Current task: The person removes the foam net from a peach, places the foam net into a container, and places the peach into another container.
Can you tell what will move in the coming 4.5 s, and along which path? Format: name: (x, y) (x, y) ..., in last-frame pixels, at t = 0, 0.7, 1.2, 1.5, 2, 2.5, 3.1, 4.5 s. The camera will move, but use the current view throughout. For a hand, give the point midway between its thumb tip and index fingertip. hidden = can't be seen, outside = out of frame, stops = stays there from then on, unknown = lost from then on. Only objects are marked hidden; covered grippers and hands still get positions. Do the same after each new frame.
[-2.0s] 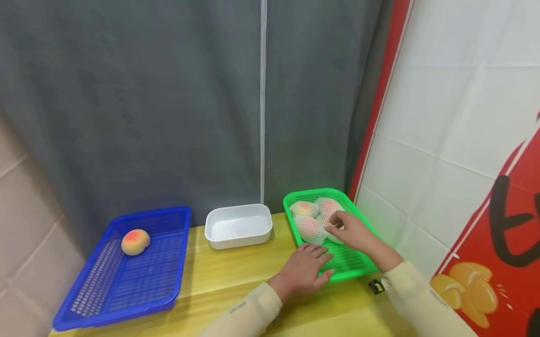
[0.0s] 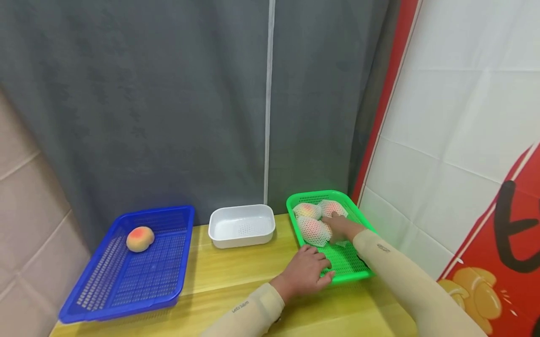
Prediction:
yellow-pink peach: (332, 228) (333, 223) (336, 217) (335, 218) (326, 220) (311, 225) (291, 233) (250, 265)
white foam net: (332, 229) (333, 224) (336, 218) (335, 218) (326, 221) (311, 226) (291, 233) (249, 266)
left hand: (332, 273) (332, 273) (332, 274) (332, 274) (332, 273) (330, 275) (268, 268) (226, 258)
right hand: (327, 236) (332, 228) (335, 220) (333, 220) (322, 222) (308, 227) (289, 237) (248, 271)

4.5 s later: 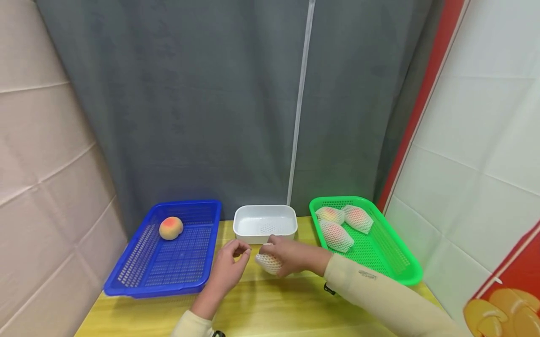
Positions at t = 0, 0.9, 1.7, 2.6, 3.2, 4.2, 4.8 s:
right hand: (269, 268) (261, 275) (268, 256) (274, 262) (267, 267) (270, 260) (269, 263)

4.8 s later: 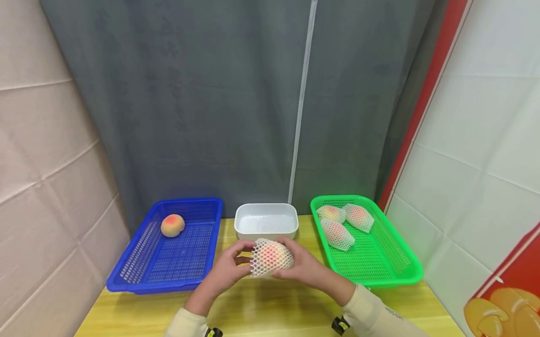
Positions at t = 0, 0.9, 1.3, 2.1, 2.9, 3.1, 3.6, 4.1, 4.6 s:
yellow-pink peach: (272, 256) (271, 257) (270, 257) (264, 255) (258, 255) (257, 255) (255, 254) stops
white foam net: (271, 257) (270, 259) (269, 259) (270, 256) (272, 255) (275, 255) (276, 256) (279, 221) (274, 204)
right hand: (270, 261) (268, 262) (267, 262) (268, 258) (276, 262) (279, 265) (282, 265) (288, 225) (282, 208)

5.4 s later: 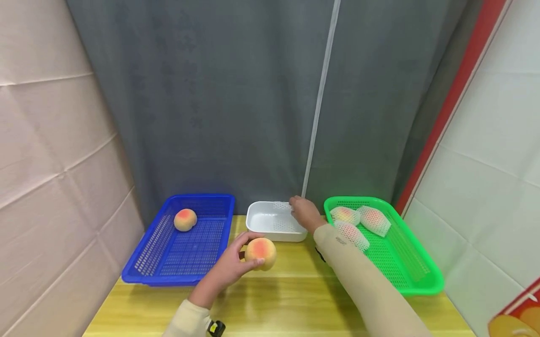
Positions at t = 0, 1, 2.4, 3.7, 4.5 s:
yellow-pink peach: (261, 254) (261, 253) (264, 251) (243, 242) (216, 220)
white foam net: (284, 207) (279, 220) (285, 220) stops
left hand: (263, 250) (264, 249) (267, 248) (245, 240) (216, 217)
right hand: (291, 211) (283, 224) (290, 235) (293, 265) (293, 269)

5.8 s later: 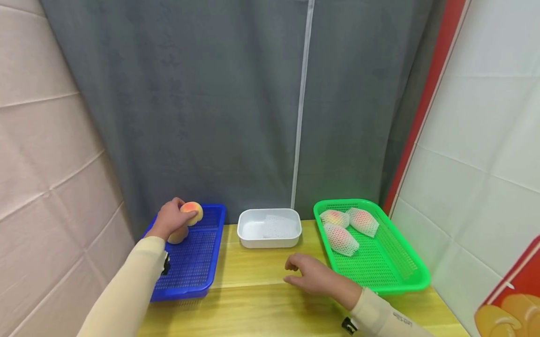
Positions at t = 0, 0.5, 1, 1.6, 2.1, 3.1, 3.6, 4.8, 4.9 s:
yellow-pink peach: (191, 213) (195, 217) (197, 221) (199, 224) (200, 228) stops
left hand: (187, 211) (191, 214) (193, 220) (195, 223) (196, 225) (195, 227) (208, 216) (271, 270) (272, 271)

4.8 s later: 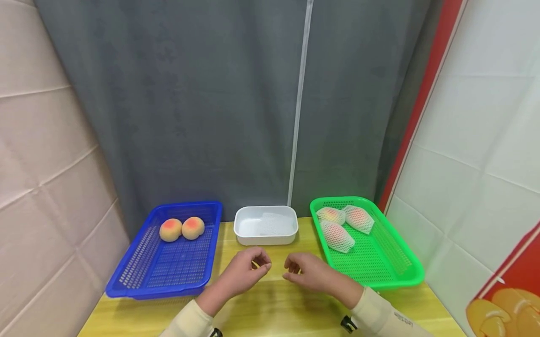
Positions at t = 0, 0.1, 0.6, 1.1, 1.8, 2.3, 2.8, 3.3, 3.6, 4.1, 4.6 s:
peach in white foam net: (337, 237) (337, 237) (337, 237) (337, 237) (337, 237) (337, 237) (331, 231) (330, 231) (330, 230) (331, 225) (330, 222)
left hand: (269, 268) (270, 269) (284, 273) (324, 271) (359, 273) (360, 275) (359, 277) (358, 278) (358, 278) (356, 279) (352, 274)
right hand: (285, 277) (285, 278) (298, 263) (330, 243) (344, 230) (334, 226) (325, 233) (324, 234) (324, 234) (327, 228) (326, 224)

